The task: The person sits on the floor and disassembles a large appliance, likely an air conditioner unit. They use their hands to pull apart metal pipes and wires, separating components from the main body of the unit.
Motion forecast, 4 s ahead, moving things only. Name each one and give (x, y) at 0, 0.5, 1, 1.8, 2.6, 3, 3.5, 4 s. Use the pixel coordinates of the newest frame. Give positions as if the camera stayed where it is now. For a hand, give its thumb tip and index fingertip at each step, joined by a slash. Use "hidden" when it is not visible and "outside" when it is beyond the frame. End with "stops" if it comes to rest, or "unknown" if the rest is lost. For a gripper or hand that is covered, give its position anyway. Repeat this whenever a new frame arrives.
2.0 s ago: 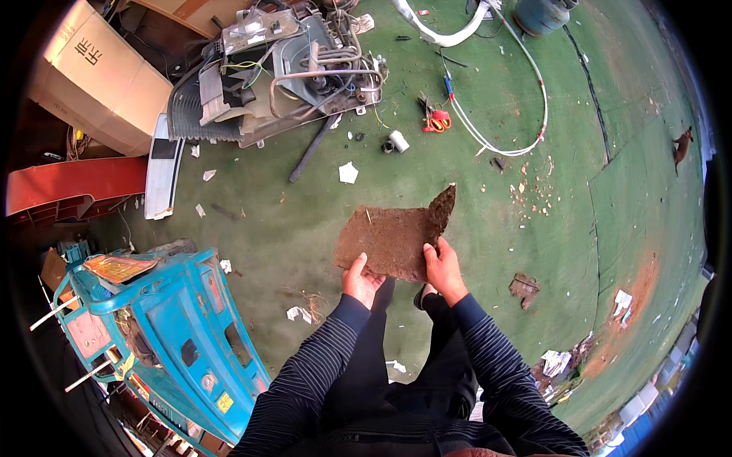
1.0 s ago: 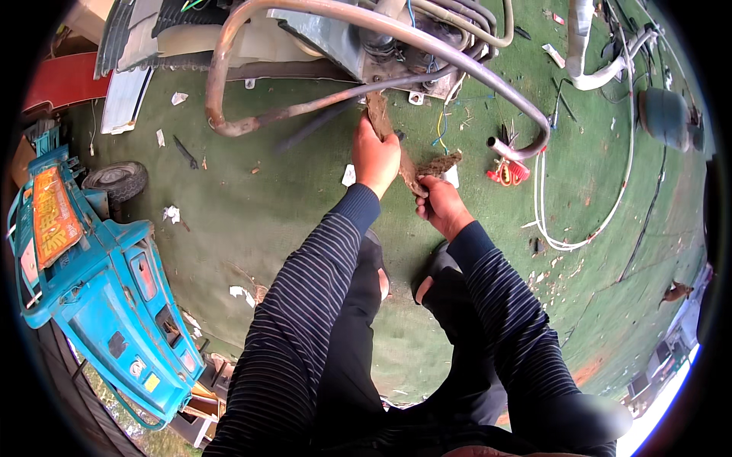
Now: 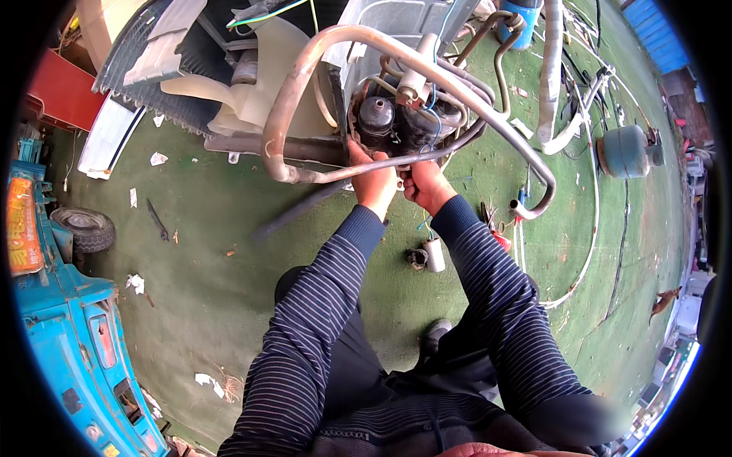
brown felt pad: (383, 157) (369, 234) (391, 246) (409, 251) (407, 250) (403, 250) (400, 248) (396, 247)
long bent copper pipe: (412, 59) (412, 59) (494, 113) (465, 96) (461, 98) (514, 136) (510, 132) (506, 126)
left hand: (377, 153)/(348, 136) (404, 254)/(405, 261) (393, 162)/(390, 140) (374, 148)/(389, 143) (370, 146)/(386, 141) (373, 145)/(389, 142) stops
right hand: (405, 164)/(402, 171) (411, 242)/(421, 232) (412, 245)/(424, 240) (422, 227)/(431, 226) (421, 218)/(428, 218) (421, 220)/(427, 218) (421, 219)/(427, 217) (418, 218)/(423, 214)

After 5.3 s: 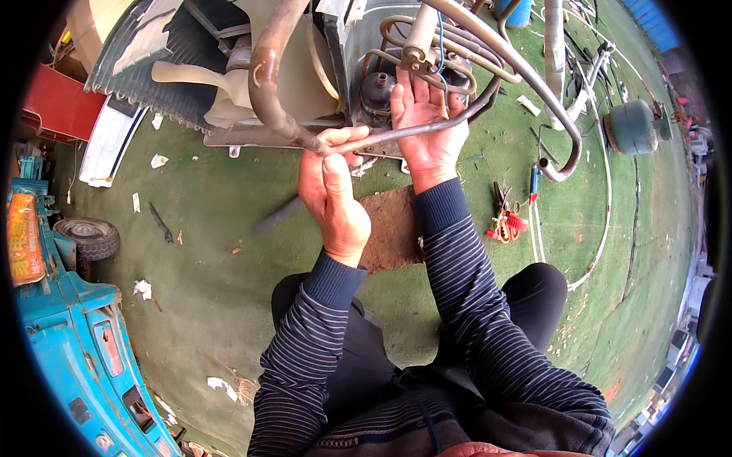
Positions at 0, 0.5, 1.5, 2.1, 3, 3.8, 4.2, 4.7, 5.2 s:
long bent copper pipe: (446, 7) (502, 45) (536, 86) (534, 75) (545, 89) stops
left hand: (326, 155)/(345, 130) (312, 154)/(342, 136) (301, 153)/(331, 133) stops
right hand: (460, 93)/(436, 70) (434, 88)/(399, 65) (398, 150)/(405, 152) (422, 148)/(428, 144) (419, 143)/(428, 148) (423, 148)/(426, 148) (420, 145)/(429, 151) (422, 146)/(428, 148) (422, 151)/(431, 150)

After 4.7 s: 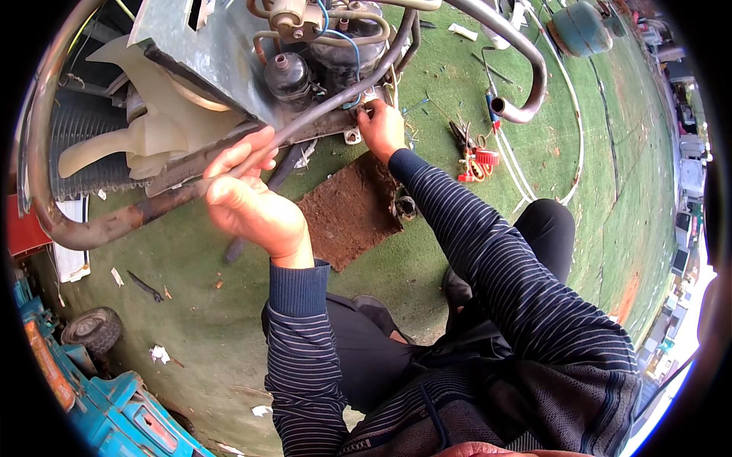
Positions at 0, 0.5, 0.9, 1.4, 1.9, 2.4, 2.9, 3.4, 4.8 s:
long bent copper pipe: (471, 5) (473, 5) (471, 7) (477, 9) (470, 3) (472, 4) (470, 2) (325, 1) (215, 195)
left hand: (204, 195)/(241, 144) (205, 195)/(239, 145) (203, 197)/(237, 146) (203, 195)/(239, 145) (204, 194)/(242, 143) (206, 195)/(245, 144) (207, 195)/(246, 147) (129, 271)/(118, 196) (104, 40)/(95, 58)
right hand: (359, 111)/(366, 110) (360, 116)/(370, 111) (360, 118)/(369, 117) (356, 121)/(366, 115) (354, 120)/(367, 113) (354, 120)/(371, 112) (358, 114)/(366, 114) (359, 111)/(367, 112) (391, 83)/(391, 80)

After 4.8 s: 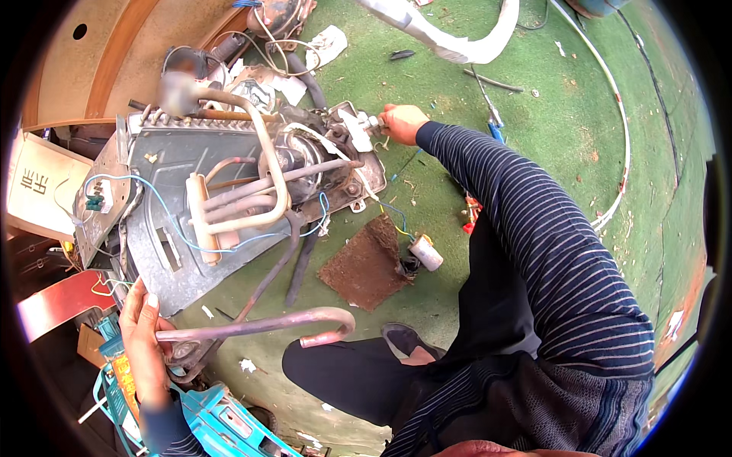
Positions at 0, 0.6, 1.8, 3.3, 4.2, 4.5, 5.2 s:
long bent copper pipe: (234, 330) (240, 357) (254, 377) (255, 378) (257, 378) (254, 374) (251, 364)
left hand: (145, 297)/(141, 279) (148, 297)/(149, 290) (143, 307)/(144, 303) stops
right hand: (387, 132)/(388, 127) (365, 94)/(366, 91) (338, 122)/(338, 127) (338, 124)/(346, 127) (340, 122)/(338, 124) (343, 125)/(344, 126) (338, 132)/(341, 123)

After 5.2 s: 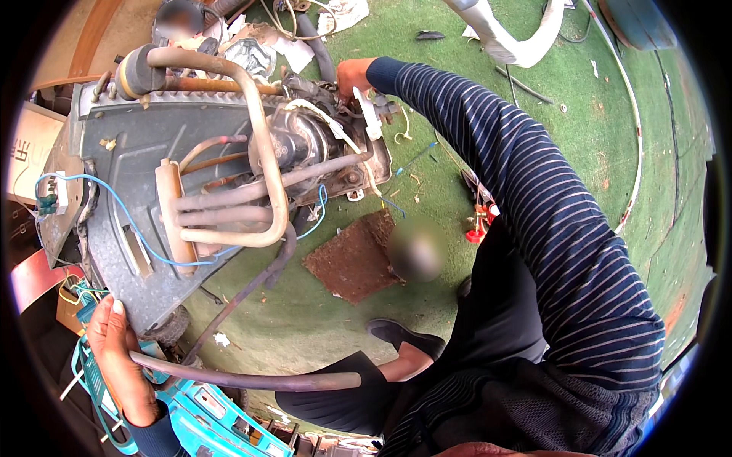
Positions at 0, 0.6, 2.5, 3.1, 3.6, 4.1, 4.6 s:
long bent copper pipe: (234, 380) (239, 394) (235, 398) (235, 397) (238, 401) (234, 403) (228, 409)
right hand: (333, 113)/(337, 104) (329, 111)/(331, 108) (340, 97)/(342, 100) (339, 100)/(342, 99) (341, 104)/(344, 106) (333, 118)/(334, 113) (331, 119)/(326, 117)

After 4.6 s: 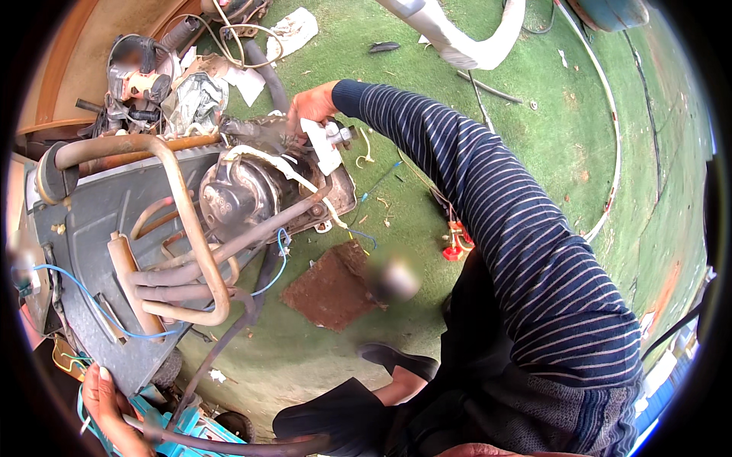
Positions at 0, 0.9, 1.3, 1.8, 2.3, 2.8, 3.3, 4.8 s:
brown felt pad: (332, 286) (332, 286) (332, 286) (332, 286) (332, 286) (332, 286) (332, 286) (298, 332)
long bent copper pipe: (223, 448) (227, 449) (229, 448) (226, 380) (181, 396) (208, 434) (177, 439) (170, 328)
left hand: (100, 367)/(100, 360) (101, 366)/(104, 361) (103, 379)/(103, 369) (107, 353)/(110, 343) (109, 377)/(126, 374) (126, 453)/(136, 441) (186, 440)/(179, 432) (182, 433)/(160, 398)
right hand: (297, 142)/(292, 139) (299, 145)/(293, 143) (296, 149)/(290, 146) (342, 92)/(346, 99) (397, 175)/(392, 173) (410, 259)/(416, 249) (425, 272)/(422, 261) (334, 342)/(320, 323)

